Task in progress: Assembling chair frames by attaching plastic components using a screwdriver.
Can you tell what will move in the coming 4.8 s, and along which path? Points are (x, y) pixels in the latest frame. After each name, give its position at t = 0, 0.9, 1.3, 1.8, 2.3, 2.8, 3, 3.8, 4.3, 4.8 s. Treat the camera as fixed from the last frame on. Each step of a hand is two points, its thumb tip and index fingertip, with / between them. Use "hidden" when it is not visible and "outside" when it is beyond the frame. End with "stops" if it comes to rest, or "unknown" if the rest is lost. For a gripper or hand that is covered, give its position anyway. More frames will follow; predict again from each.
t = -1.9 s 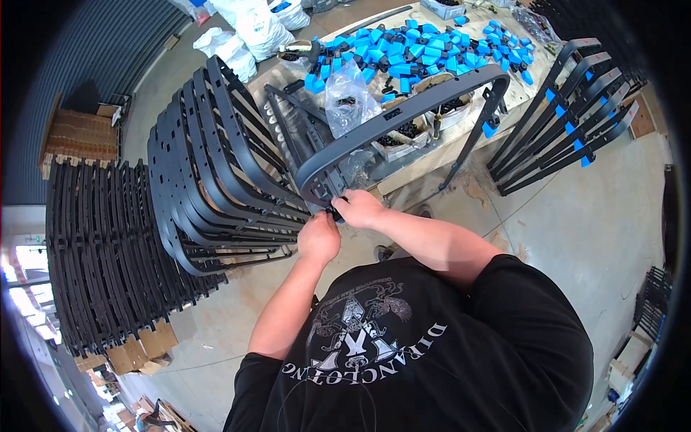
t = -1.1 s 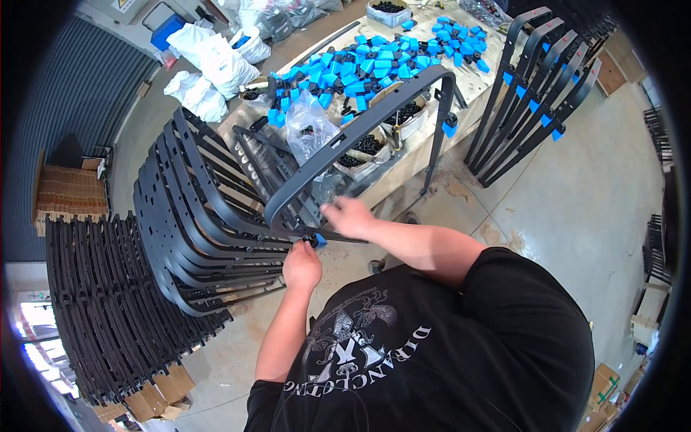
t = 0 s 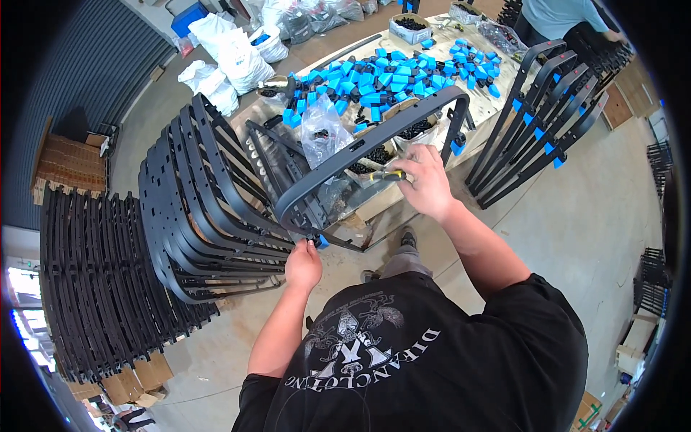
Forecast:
yellow and black T-handle screwdriver: (393, 175) (393, 193) (364, 238) (350, 247) (279, 258) (296, 250) (299, 247) (303, 248) (295, 252) (294, 251)
silver ratchet wrench: (374, 176) (373, 187) (344, 242) (371, 255) (394, 235) (398, 231) (402, 226) (329, 232) (335, 258) (342, 270)
left hand: (311, 243)/(309, 247) (321, 258)/(321, 263) (353, 252)/(361, 259) (350, 263)/(352, 262) (270, 261)/(273, 257) (292, 246)/(295, 245) (292, 248)/(294, 243) (303, 241)/(301, 245) stops
right hand: (405, 178)/(398, 167) (396, 199)/(404, 191) (381, 249)/(382, 241) (381, 257)/(382, 247) (395, 255)/(396, 251) (401, 250)/(401, 248) (404, 243)/(399, 239) (335, 248)/(336, 235) (320, 257)/(323, 261) (325, 256)/(331, 256)

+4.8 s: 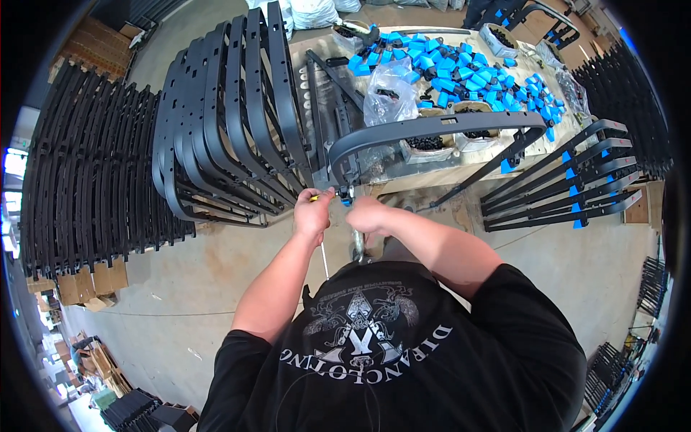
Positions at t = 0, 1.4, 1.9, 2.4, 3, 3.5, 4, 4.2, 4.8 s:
yellow and black T-handle screwdriver: (317, 198) (321, 196) (316, 199) (319, 197) (321, 200) (322, 197) (331, 208) (445, 188) (518, 182)
silver ratchet wrench: (357, 235) (359, 235) (359, 236) (359, 225) (359, 217) (373, 202) (457, 207) (465, 209) (488, 176)
left hand: (333, 188)/(326, 198) (333, 186)/(326, 194) (332, 189)/(324, 196) (333, 188)/(326, 195) (338, 218)/(326, 216) (337, 205)/(332, 210) (339, 219)/(340, 218) (443, 204)/(440, 203) (495, 179)/(488, 178)
right hand: (346, 215)/(351, 217) (353, 218)/(357, 220) (349, 226)/(358, 225) (348, 225)/(360, 217) (346, 236)/(361, 221) (365, 211)/(369, 202) (453, 215)/(454, 209) (467, 202)/(456, 202) (517, 185)/(507, 177)

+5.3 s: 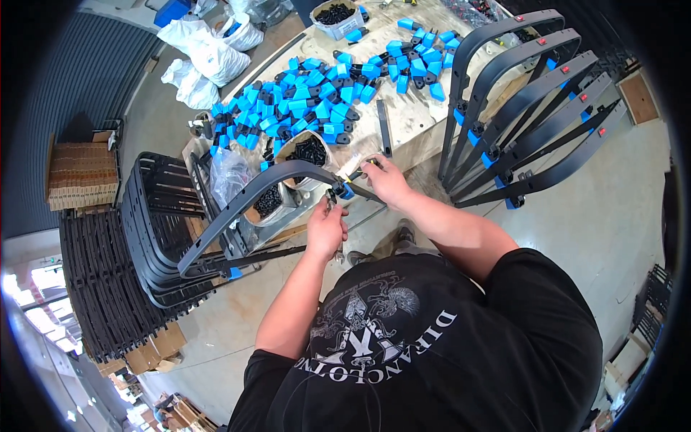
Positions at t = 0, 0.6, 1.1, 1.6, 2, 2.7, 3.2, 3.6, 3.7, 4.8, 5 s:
silver ratchet wrench: (330, 205) (342, 220) (320, 208) (354, 224) (339, 197) (303, 203) (300, 208) (296, 197) (296, 195) (338, 218) (343, 207)
left hand: (339, 207)/(328, 197) (350, 216)/(351, 212) (338, 200)/(347, 202) (345, 199)/(350, 206) (345, 201)/(337, 198) (305, 201)/(304, 201) (304, 208)/(303, 201) (292, 195)/(292, 192) (288, 191)/(289, 189) (344, 244)/(350, 230) (347, 232)/(351, 224)

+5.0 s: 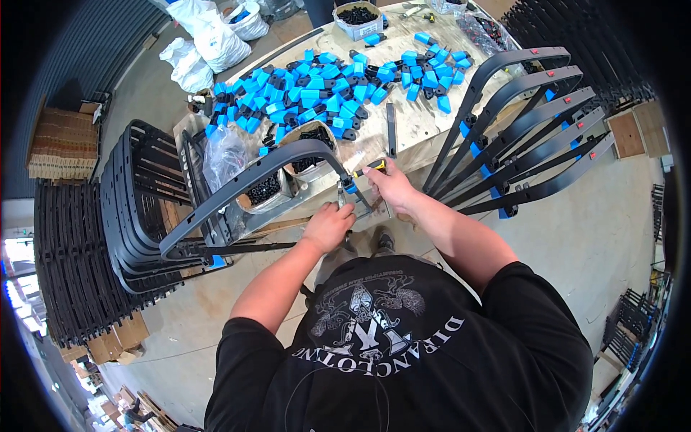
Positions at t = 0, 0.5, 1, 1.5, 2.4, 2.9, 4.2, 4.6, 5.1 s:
silver ratchet wrench: (342, 202) (331, 189) (322, 230) (309, 191) (315, 175) (318, 174) (321, 201) (333, 201) (349, 219)
left hand: (344, 227)/(349, 220) (329, 209)/(335, 195) (324, 243)/(318, 220) (291, 182)/(302, 183) (303, 162)/(309, 166) (307, 160)/(315, 163) (333, 205)/(327, 212) (341, 206)/(337, 204) (352, 206)/(355, 209)

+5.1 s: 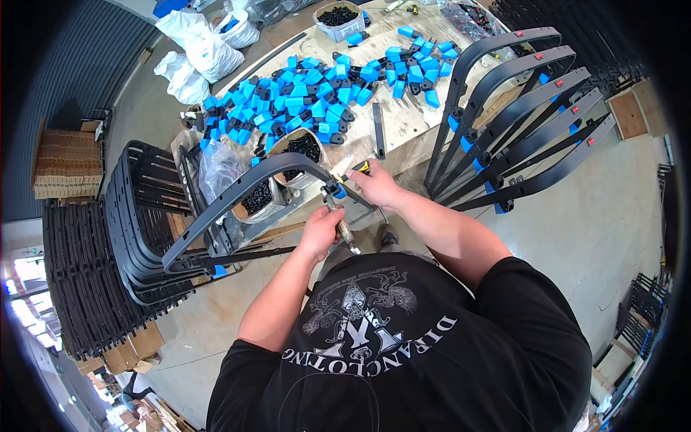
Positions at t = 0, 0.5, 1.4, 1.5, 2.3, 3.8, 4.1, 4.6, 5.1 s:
silver ratchet wrench: (340, 224) (345, 219) (343, 224) (347, 223) (325, 208) (344, 210) (339, 203) (338, 205) (344, 213)
left hand: (341, 211)/(346, 214) (351, 214)/(350, 217) (347, 209)/(347, 207) (351, 213)/(349, 208) (339, 199)/(342, 205) (351, 211)/(349, 217) stops

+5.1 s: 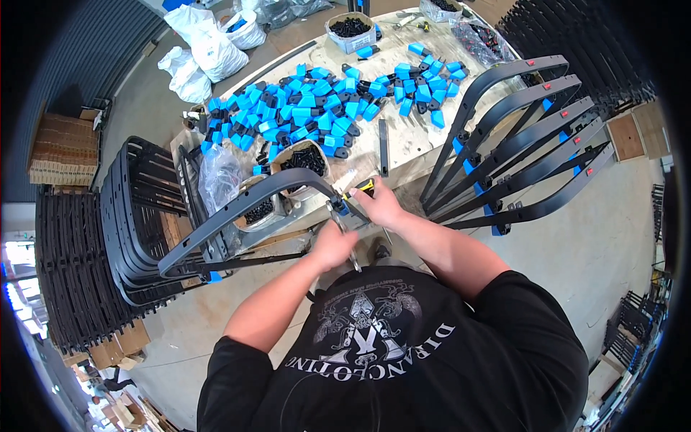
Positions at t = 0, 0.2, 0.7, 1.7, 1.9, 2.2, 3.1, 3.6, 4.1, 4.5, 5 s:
yellow and black T-handle screwdriver: (364, 187) (358, 188) (360, 187) (365, 187) (360, 186) (362, 185) (378, 182) (321, 243) (249, 215) (232, 194) (232, 194)
silver ratchet wrench: (342, 228) (336, 225) (335, 221) (341, 223) (340, 225) (342, 219) (297, 259) (293, 247) (233, 230) (273, 217) (273, 217)
left hand: (349, 230)/(341, 234) (351, 229)/(339, 226) (351, 232)/(335, 223) (351, 228)/(350, 235) (352, 229)/(349, 230) (355, 227)/(338, 224) (308, 257)/(306, 259) (305, 253)/(303, 249) (256, 239)/(249, 228) (227, 276)/(221, 277) (224, 278)/(222, 282)
right hand: (351, 192)/(366, 185) (349, 194)/(364, 183) (348, 194)/(363, 182) (361, 226)/(368, 219) (367, 222)/(373, 222) (366, 225)/(376, 223) (369, 190)/(367, 192) (330, 244)/(331, 245) (267, 205)/(284, 202) (351, 217)/(368, 207) (343, 208)/(361, 201)

